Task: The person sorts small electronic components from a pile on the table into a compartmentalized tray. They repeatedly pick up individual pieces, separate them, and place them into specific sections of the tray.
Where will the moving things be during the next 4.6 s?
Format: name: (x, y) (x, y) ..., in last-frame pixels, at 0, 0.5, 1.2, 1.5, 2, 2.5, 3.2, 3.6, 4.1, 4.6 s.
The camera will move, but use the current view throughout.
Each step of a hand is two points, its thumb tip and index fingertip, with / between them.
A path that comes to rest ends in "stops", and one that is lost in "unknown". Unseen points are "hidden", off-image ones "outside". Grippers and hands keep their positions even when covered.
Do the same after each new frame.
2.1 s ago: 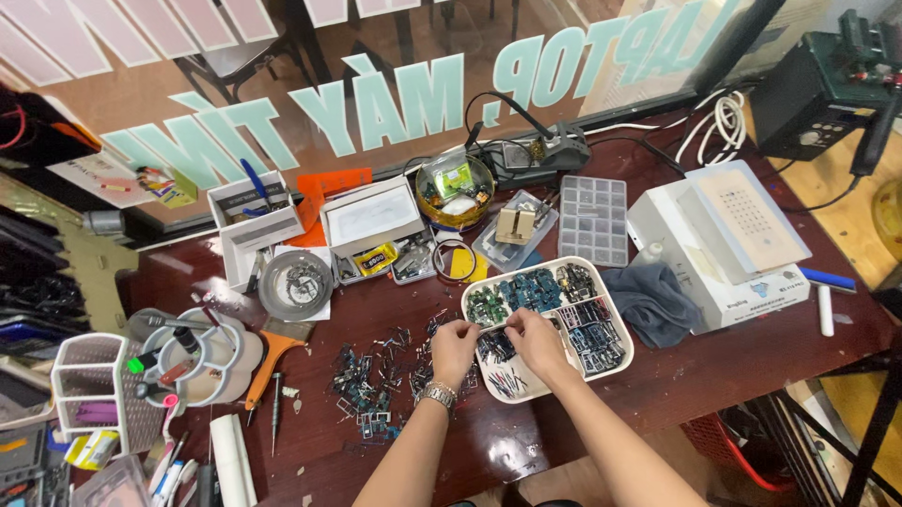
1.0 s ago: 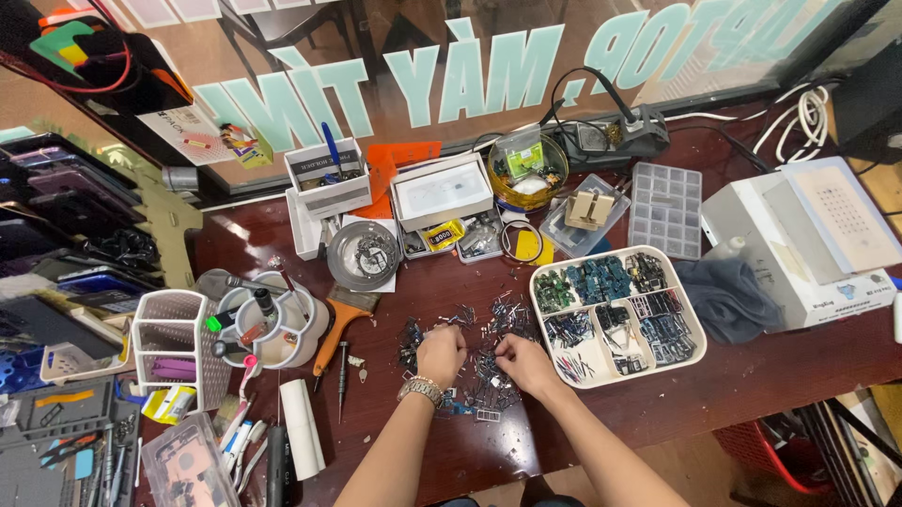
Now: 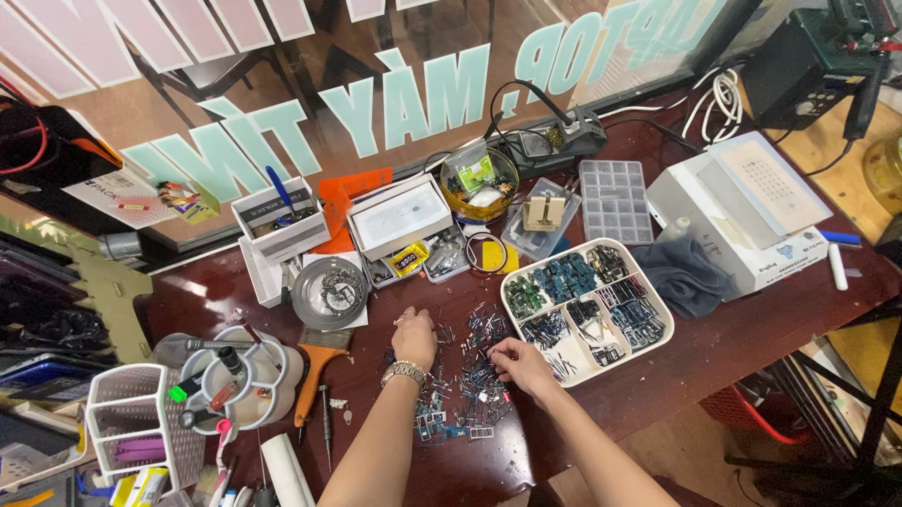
pile of small electronic components: (465, 380) (465, 380) (465, 380) (465, 380) (465, 380) (465, 380) (495, 368) (480, 381) (462, 381) (464, 370)
small dark component: (490, 352) (471, 332) (542, 318) (607, 311) (644, 299) (634, 298) hidden hidden hidden hidden
left hand: (431, 334)/(428, 327) (462, 341)/(463, 333) (538, 325)/(536, 324) (603, 319)/(601, 316) (633, 313)/(631, 306) (631, 306)/(631, 298) (504, 383)/(495, 367) (466, 376)/(460, 368) (434, 369)/(424, 349) (442, 354)/(435, 333)
right hand: (493, 356)/(492, 358) (483, 335)/(478, 330) (546, 322)/(544, 318) (612, 311)/(610, 309) (659, 304)/(660, 295) (643, 303)/(644, 295) (536, 358)/(535, 351) (503, 385)/(493, 354) (482, 343)/(490, 314) (470, 313)/(480, 285)

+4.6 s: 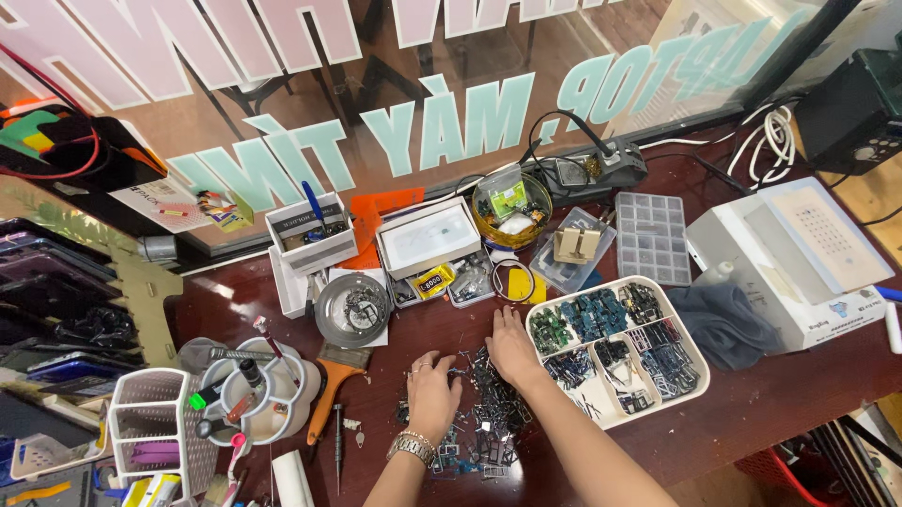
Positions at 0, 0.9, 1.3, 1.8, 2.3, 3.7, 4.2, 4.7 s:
small SIM tray frame: hidden hidden hidden hidden hidden (537, 376) (553, 356) (583, 357)
left hand: (457, 382)/(451, 359) (471, 385)/(479, 364) (463, 395)/(466, 379) (468, 399)/(470, 389) (470, 388)/(469, 381) (531, 366)/(539, 371) (550, 356)/(554, 354) (578, 354)/(579, 348)
right hand: (489, 340)/(500, 311) (499, 393)/(508, 361) (508, 390)/(514, 363) (496, 382)/(503, 370) (501, 384)/(508, 381) (548, 377)/(548, 374) (587, 353)/(581, 350) (592, 366)/(587, 357)

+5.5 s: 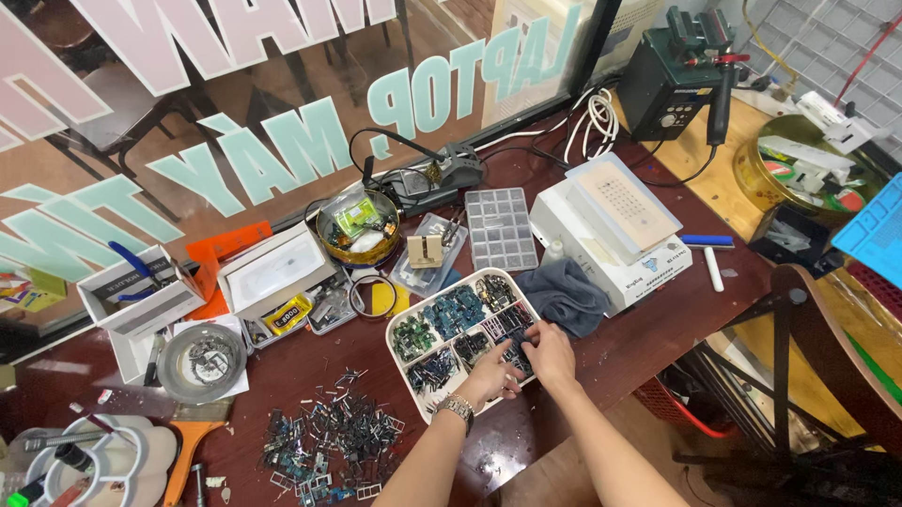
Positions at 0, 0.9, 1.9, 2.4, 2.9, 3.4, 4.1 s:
left hand: (508, 368)/(509, 342) (333, 435)/(328, 435) (338, 456)/(325, 438) (319, 449)/(320, 444) (313, 439)/(318, 435) (308, 447)/(299, 438) (318, 460)/(320, 445)
right hand: (525, 344)/(529, 336) (376, 436)/(372, 414) (354, 449)/(340, 421) (346, 442)/(344, 426) (348, 424)/(352, 417) (346, 445)/(341, 427) (350, 453)/(342, 437)

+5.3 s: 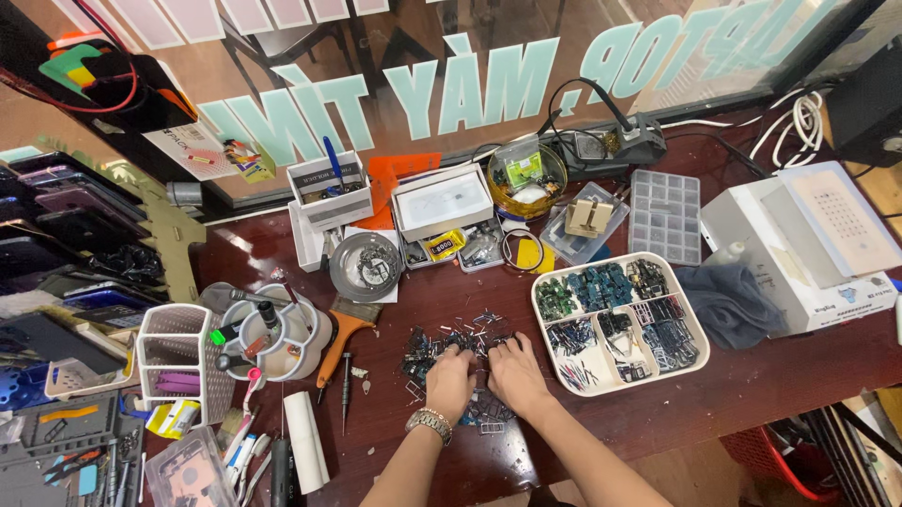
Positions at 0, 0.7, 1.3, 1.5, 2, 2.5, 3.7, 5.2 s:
small metal component: hidden (498, 333) (549, 328) (563, 322) (577, 319) (579, 322) hidden hidden
left hand: (473, 379)/(472, 365) (492, 331)/(496, 327) (533, 321)/(541, 316) (555, 323)/(562, 321) (573, 326)/(574, 319) (575, 328)/(572, 317) (480, 337)/(477, 336) (528, 337)/(527, 335)
right hand: (495, 371)/(496, 361) (505, 342)/(501, 340) (562, 333)/(559, 333) (589, 330)/(586, 329) (581, 327)/(580, 326) (584, 320)/(581, 322) (546, 324)/(548, 321) (536, 339)/(537, 334)

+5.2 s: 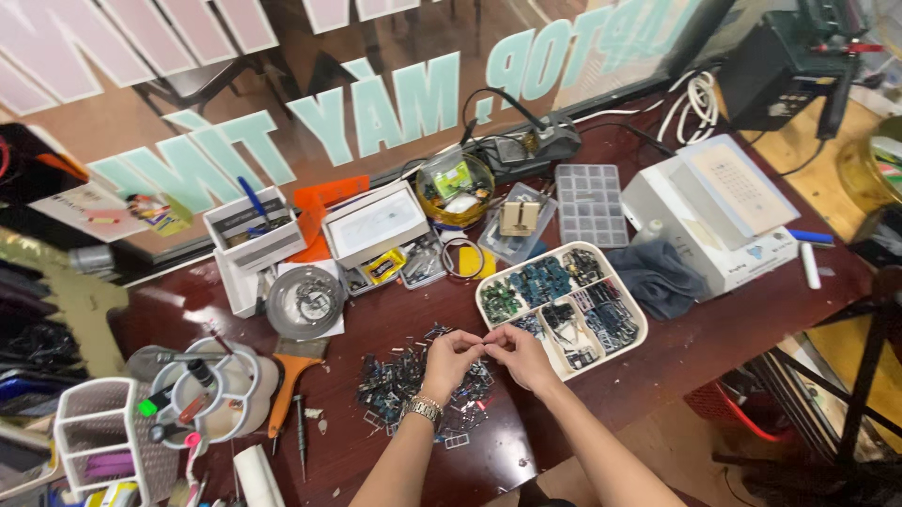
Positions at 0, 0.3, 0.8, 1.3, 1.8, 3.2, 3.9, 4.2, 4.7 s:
pile of small electronic components: (411, 387) (411, 387) (411, 387) (411, 387) (427, 388) stops
thin silver component: (483, 342) (552, 335) (580, 349) hidden hidden hidden hidden hidden hidden
left hand: (481, 347)/(480, 345) (544, 344)/(541, 337) (563, 359)/(571, 350) (466, 352)/(465, 347) (418, 380)/(410, 369) (423, 364)/(417, 354) (426, 353)/(421, 353) (424, 351)/(422, 352) (418, 354)/(415, 349)
right hand: (489, 349)/(490, 342) (558, 339)/(558, 334) (590, 350)/(585, 344) (493, 354)/(490, 345) (449, 374)/(443, 364) (441, 359)/(448, 342) (437, 364)/(450, 350) (460, 358)/(458, 347) (444, 367)/(440, 354)

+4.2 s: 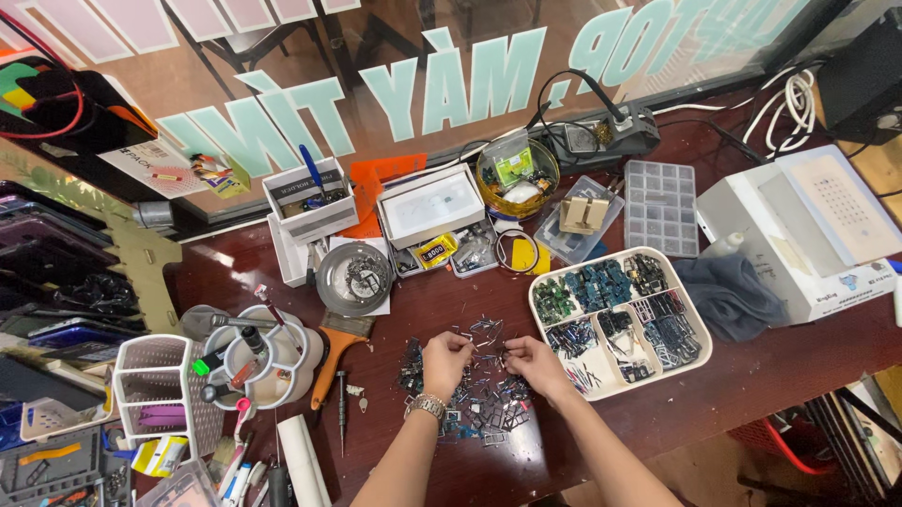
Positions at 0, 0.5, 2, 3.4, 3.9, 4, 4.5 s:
small dark component: (472, 345) (466, 345) (572, 334) hidden hidden hidden hidden
thin dark component: hidden hidden hidden (497, 328) (490, 328) (505, 324) (620, 334)
left hand: (470, 346)/(466, 346) (464, 348)/(461, 343) (567, 333)/(570, 329) (470, 345)/(468, 343) (486, 329)/(486, 329) (502, 325)/(500, 328) (617, 333)/(616, 324)
right hand: (507, 357)/(505, 345) (492, 366)/(489, 352) (575, 338)/(575, 337) (506, 339)/(502, 324) (496, 331)/(496, 328) (511, 329)/(512, 326) (625, 335)/(627, 333)

